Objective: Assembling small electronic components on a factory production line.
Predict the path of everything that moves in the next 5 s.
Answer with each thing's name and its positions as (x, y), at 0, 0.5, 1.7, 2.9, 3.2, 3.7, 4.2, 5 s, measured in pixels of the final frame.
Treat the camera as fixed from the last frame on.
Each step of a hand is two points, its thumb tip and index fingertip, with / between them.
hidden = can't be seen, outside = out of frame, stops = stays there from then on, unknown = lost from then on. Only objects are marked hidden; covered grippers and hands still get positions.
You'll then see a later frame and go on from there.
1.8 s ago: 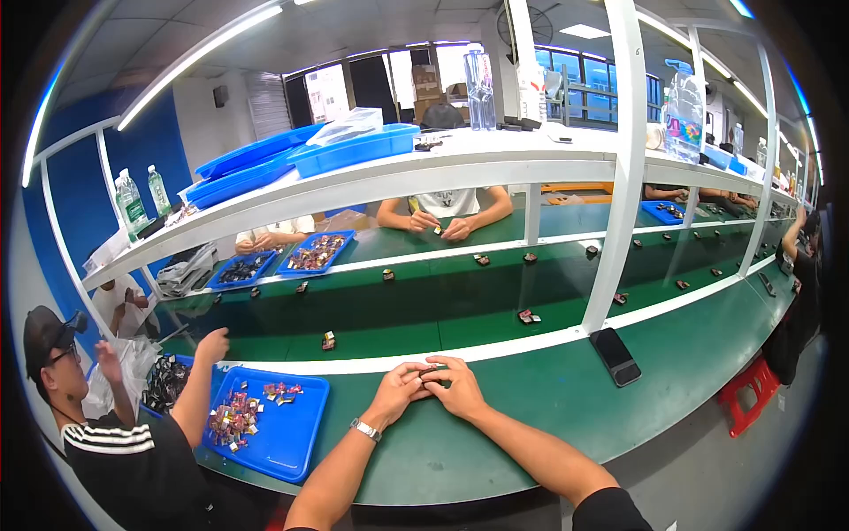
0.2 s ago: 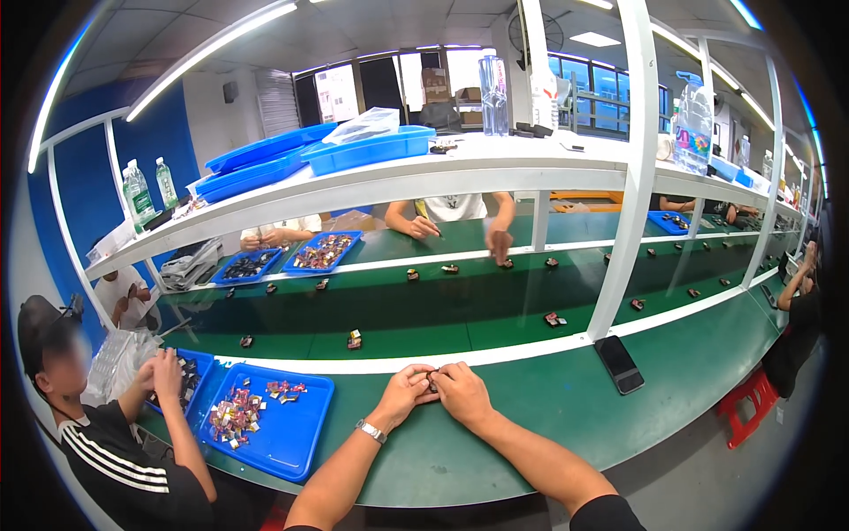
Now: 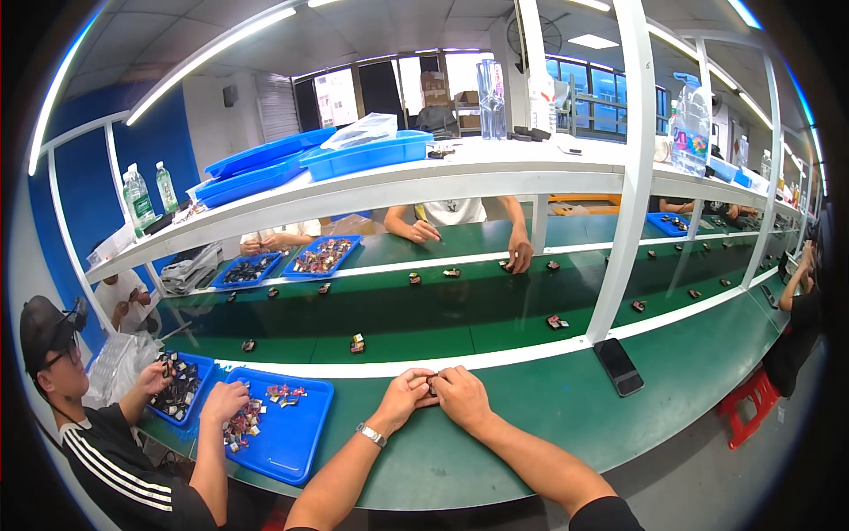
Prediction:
small black electronic module: (431, 385) (436, 381) (544, 329) stops
small black electronic module: (357, 345) (357, 345) (370, 347) (420, 392) (419, 389) (422, 390) (426, 393) (430, 390)
left hand: (427, 385)/(431, 375) (421, 380)/(423, 369) (376, 359)/(376, 362) (430, 384)/(435, 375) stops
right hand: (437, 386)/(435, 385) (428, 393)/(427, 376) (383, 352)/(398, 336) (447, 389)/(437, 378) (445, 393)/(441, 388) (441, 394)/(440, 390) (443, 396)/(442, 393) (438, 396)/(436, 390)

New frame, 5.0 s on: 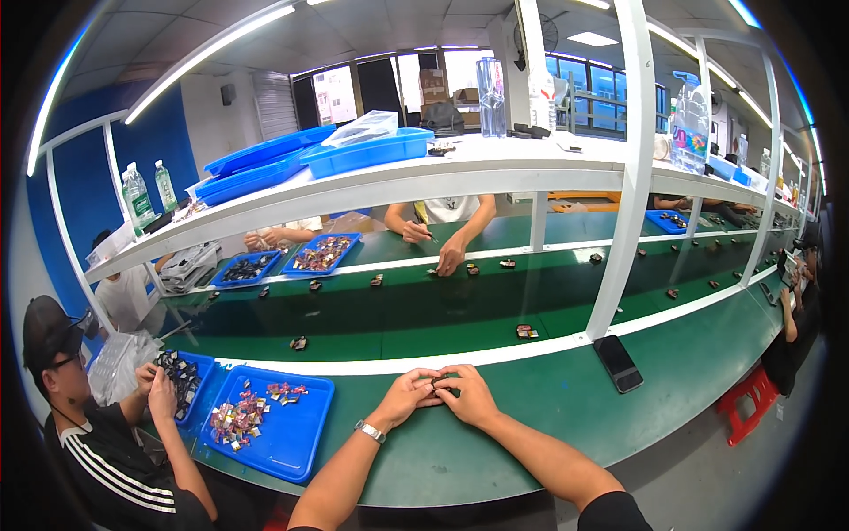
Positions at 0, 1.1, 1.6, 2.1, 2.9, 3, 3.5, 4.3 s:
small black electronic module: (435, 386) (433, 382) (434, 383) (432, 382) (441, 385) (440, 385) (437, 381) (454, 364)
left hand: (432, 386)/(437, 377) (429, 383)/(435, 373) (429, 382)/(436, 374) (429, 382)/(436, 374) (432, 382)/(435, 375) (432, 383)/(436, 375) (431, 386)/(436, 374) (413, 367)/(415, 363)
right hand: (439, 393)/(436, 387) (439, 389)/(434, 383) (440, 385)/(439, 380) (440, 387)/(440, 381) (443, 382)/(442, 374) (443, 383)/(441, 376) (438, 386)/(438, 381) (455, 365)/(459, 347)

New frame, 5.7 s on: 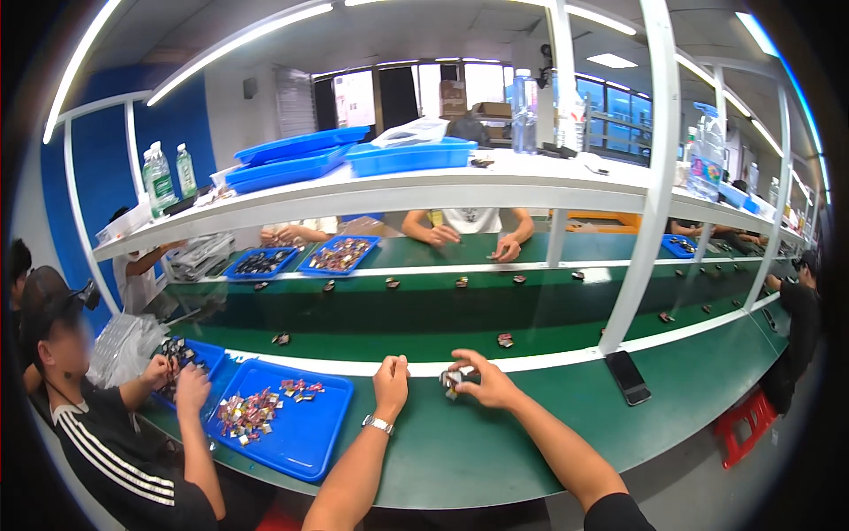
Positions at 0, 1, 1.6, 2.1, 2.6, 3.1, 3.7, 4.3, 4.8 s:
small black electronic module: (458, 380) (479, 389) (481, 389) (483, 390) (483, 389) (482, 388) (485, 386) stops
left hand: (401, 357)/(405, 369) (454, 392)/(462, 382) (459, 400)/(468, 384) (459, 398)/(468, 386) stops
right hand: (459, 389)/(455, 355) (470, 401)/(467, 391) (469, 399)/(467, 395) (468, 402)/(467, 397) (466, 402)/(463, 396) (465, 400)/(460, 393) (464, 399)/(460, 393) (463, 401)/(459, 394) (467, 394)/(468, 389)

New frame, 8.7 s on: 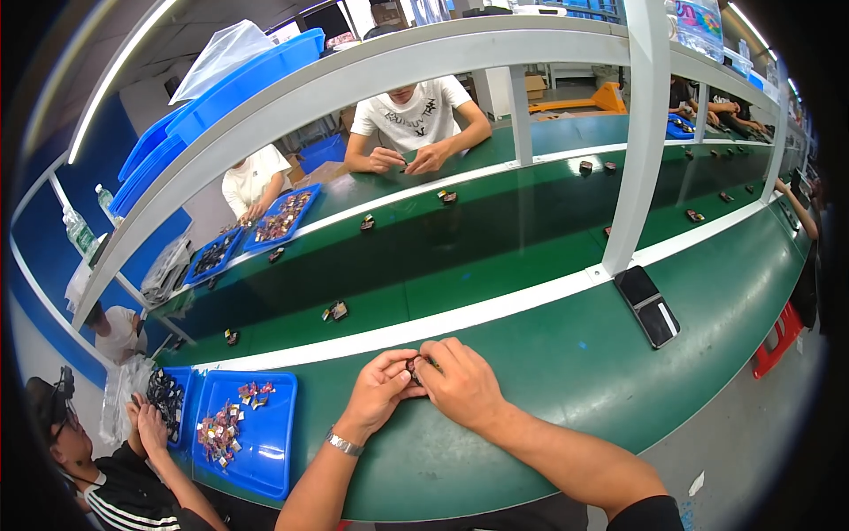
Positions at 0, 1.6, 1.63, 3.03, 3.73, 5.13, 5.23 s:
small black electronic module: (414, 369) (428, 417) stops
small black electronic module: (337, 311) (394, 292) (392, 294) (431, 342) (428, 343) (425, 335) (425, 337)
left hand: (407, 371)/(415, 353) (357, 334)/(354, 332) (356, 334)/(354, 333) (411, 362)/(418, 342) (410, 360)/(417, 342) (406, 356)/(410, 339) (406, 354)/(410, 338)
right hand: (425, 373)/(424, 365) (374, 310)/(389, 283) (377, 312)/(390, 285) (423, 365)/(422, 360) (420, 368)/(420, 360) (418, 366)/(409, 357) (419, 366)/(409, 357)

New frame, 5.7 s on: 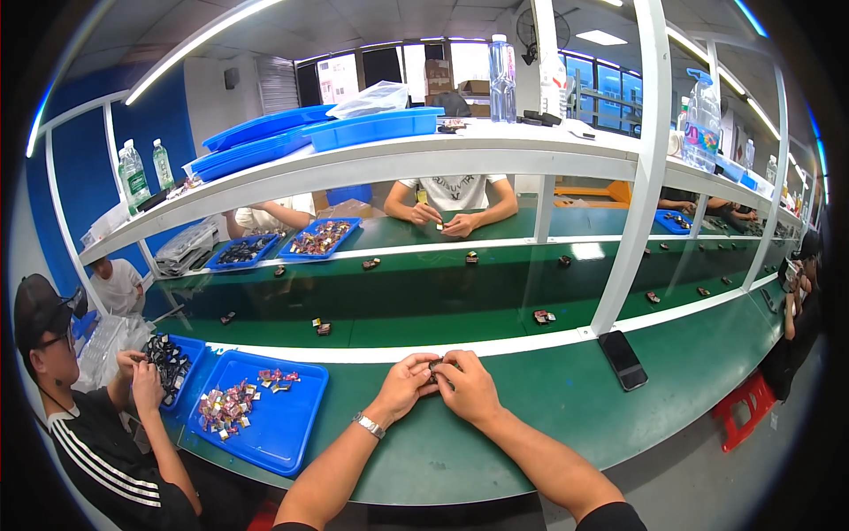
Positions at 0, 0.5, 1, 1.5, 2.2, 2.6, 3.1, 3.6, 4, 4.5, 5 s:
small black electronic module: (435, 370) (435, 374) (437, 373) (437, 374) (436, 374) (435, 372) (462, 324) hidden hidden hidden hidden
small black electronic module: (324, 328) (324, 328) (324, 328) (324, 328) (324, 328) (324, 328) (324, 328) (324, 328) (329, 338) (438, 410) (458, 415)
left hand: (431, 369)/(437, 358) (430, 372)/(437, 360) (433, 371)/(439, 360) (433, 372)/(439, 363) (431, 373)/(438, 362) (428, 369)/(431, 358) (386, 347)/(388, 343) (363, 343)/(356, 344) (367, 342)/(363, 342) (419, 362)/(431, 370) (423, 367)/(432, 352)
right hand: (441, 377)/(439, 368) (444, 379)/(440, 370) (447, 379)/(442, 371) (444, 375)/(444, 369) (445, 374)/(442, 370) (435, 382)/(435, 367) (457, 332)/(462, 315) (380, 341)/(400, 319) (399, 336)/(410, 316) (447, 382)/(442, 351) (451, 380)/(440, 366)

